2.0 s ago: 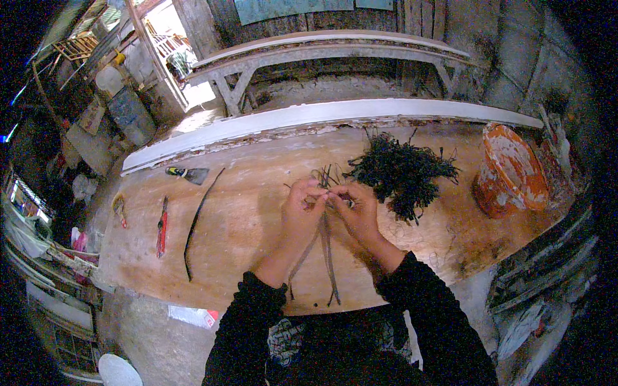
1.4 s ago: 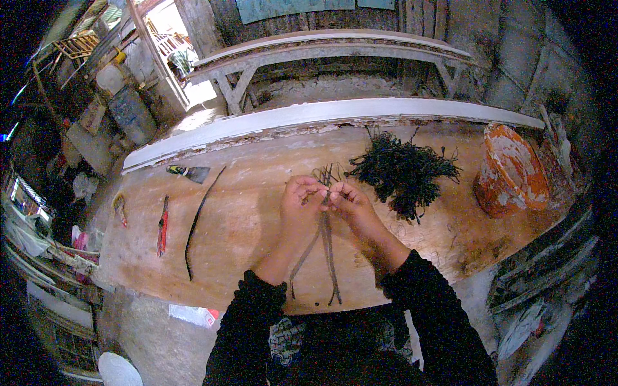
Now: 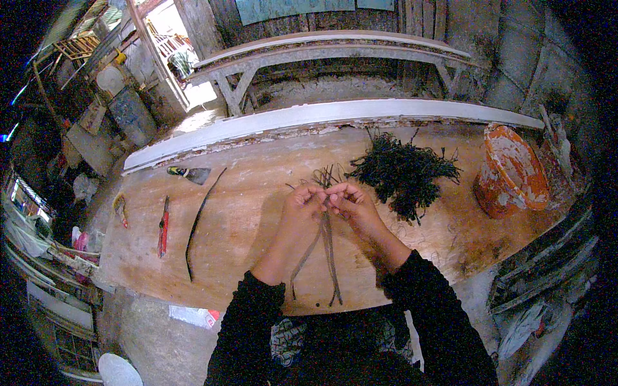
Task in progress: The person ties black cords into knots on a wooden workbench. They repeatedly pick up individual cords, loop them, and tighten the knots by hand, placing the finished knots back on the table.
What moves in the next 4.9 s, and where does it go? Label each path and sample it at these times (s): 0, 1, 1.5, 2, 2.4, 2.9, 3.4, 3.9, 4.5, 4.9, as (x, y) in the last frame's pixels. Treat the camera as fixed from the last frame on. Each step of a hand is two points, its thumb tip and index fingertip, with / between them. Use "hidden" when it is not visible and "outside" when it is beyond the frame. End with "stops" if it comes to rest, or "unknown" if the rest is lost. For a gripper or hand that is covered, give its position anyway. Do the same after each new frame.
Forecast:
black cord: (325, 194) (332, 189) (336, 194) (338, 192) (323, 192) (310, 195) (364, 202) (317, 206) (356, 198) (335, 195)
left hand: (324, 194)/(324, 194) (328, 196)/(329, 178) (332, 207)/(336, 185) (330, 203)/(331, 194) (300, 185)/(303, 179) (295, 186)/(291, 177) (355, 231)/(354, 219) (310, 190)/(309, 188) (346, 217)/(338, 214) (310, 191)/(309, 187)
right hand: (332, 197)/(332, 193) (337, 195)/(338, 191) (349, 185)/(350, 184) (330, 197)/(333, 188) (351, 182)/(349, 175) (331, 205)/(329, 193) (370, 180)/(372, 170) (335, 238)/(331, 234) (375, 179)/(375, 174) (361, 197)/(363, 194)

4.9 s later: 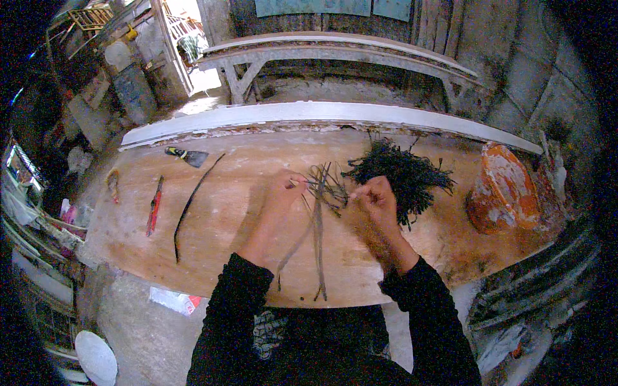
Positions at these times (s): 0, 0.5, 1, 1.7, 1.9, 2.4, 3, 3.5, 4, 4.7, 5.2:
black cord: (328, 192) (325, 200) (348, 199) (321, 206) (343, 204) (338, 194) (319, 207) (352, 206) (311, 205) (351, 207) (347, 196)
left hand: (304, 186)/(303, 182) (312, 192)/(309, 188) (332, 219)/(329, 217) (308, 194)/(305, 191) (334, 222)/(332, 216) (316, 197)/(314, 195) (309, 191)/(310, 190) (346, 238)/(343, 231) (299, 183)/(296, 182) (344, 231)/(340, 226) (331, 207)/(326, 206)
right hand: (354, 197)/(356, 194) (341, 214)/(342, 213) (367, 186)/(367, 184) (333, 222)/(337, 222) (351, 201)/(355, 200) (362, 189)/(364, 186) (332, 228)/(332, 227) (363, 188)/(363, 183) (330, 230)/(329, 228) (357, 196)/(363, 198) (367, 186)/(369, 183)

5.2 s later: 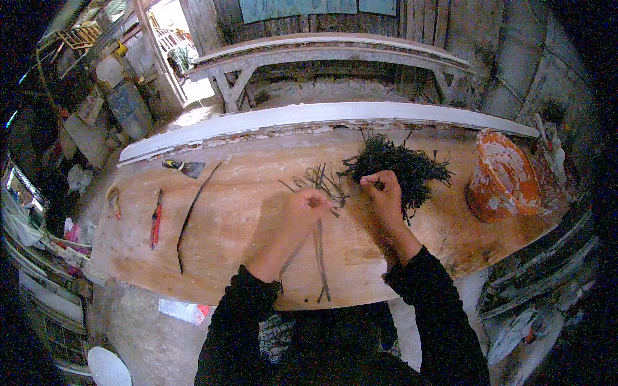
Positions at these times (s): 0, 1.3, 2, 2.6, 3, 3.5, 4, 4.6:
black cord: (346, 195) (353, 206) (318, 204) (330, 199) (352, 200) (331, 194) (307, 207) (329, 200)
left hand: (330, 207)/(325, 206) (355, 231)/(349, 228) (303, 188)/(304, 185) (317, 192)/(315, 188) (344, 225)/(344, 223) (310, 190)/(312, 188) (292, 180)/(294, 182) (304, 210)/(310, 206)
right hand: (365, 184)/(367, 180) (356, 188)/(355, 185) (336, 226)/(337, 224) (342, 206)/(350, 205) (358, 188)/(366, 189) (352, 189)/(355, 192) (325, 229)/(326, 228) (349, 198)/(354, 193)

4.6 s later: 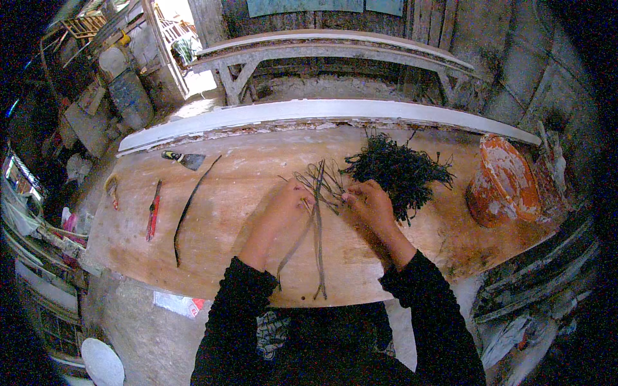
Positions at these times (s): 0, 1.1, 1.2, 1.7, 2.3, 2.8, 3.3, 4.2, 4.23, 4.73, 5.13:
black cord: (317, 232) (330, 199) (328, 196) (317, 185) (317, 183) (310, 173) (305, 167) (353, 217) (354, 215) (385, 165) (379, 183)
left hand: (304, 206)/(310, 203) (292, 177)/(292, 173) (285, 173)/(285, 169) (263, 165)/(261, 161) (300, 173)/(317, 182) (265, 162)/(270, 178) (245, 158)/(253, 170) (326, 198)/(322, 221) (327, 199)/(323, 222) (251, 164)/(251, 172) (187, 183)/(186, 181)
right hand: (350, 196)/(355, 191) (338, 205)/(328, 209) (339, 205)/(330, 210) (347, 197)/(342, 210) (343, 200)/(340, 209) (356, 188)/(352, 195) (360, 185)/(355, 190) (341, 210)/(335, 192) (341, 210)/(336, 193) (374, 175)/(377, 166) (390, 167)/(395, 160)

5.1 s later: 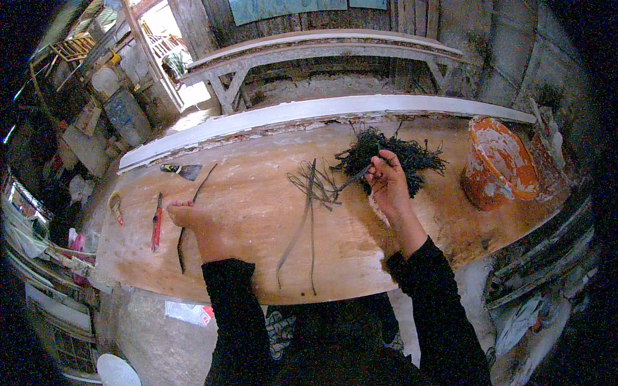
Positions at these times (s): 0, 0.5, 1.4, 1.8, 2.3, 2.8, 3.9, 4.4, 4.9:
black cord: (358, 175) (355, 177) (338, 181) (341, 174) (328, 172) (331, 164) (325, 138) (320, 142) (301, 142)
left hand: (186, 193)/(185, 192) (210, 170)/(196, 162) (320, 190)/(324, 183) (297, 177)/(301, 173) (282, 174)/(285, 168) (281, 182)/(281, 181) (326, 202)/(328, 199) (326, 202)/(328, 200) (319, 193)/(322, 198)
right hand: (377, 160)/(382, 153) (373, 164)/(376, 154) (351, 182)/(350, 169) (371, 165)/(367, 153) (357, 168)/(353, 190) (379, 159)/(370, 151) (333, 199)/(335, 198) (331, 203)/(334, 201) (330, 207)/(330, 201)

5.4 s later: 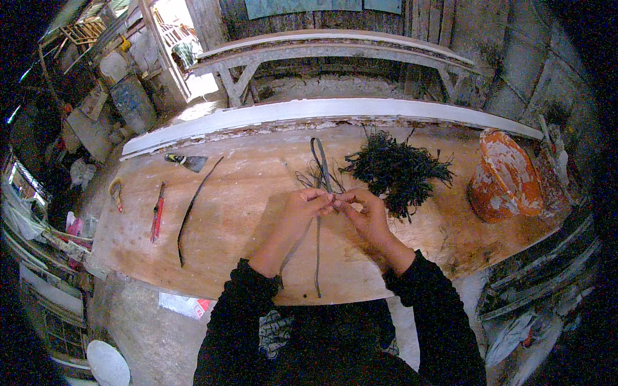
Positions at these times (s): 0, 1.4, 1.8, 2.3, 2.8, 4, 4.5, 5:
black cord: (316, 141) (354, 141) (356, 145) (369, 165) (349, 186) (339, 200) (341, 200) (335, 202)

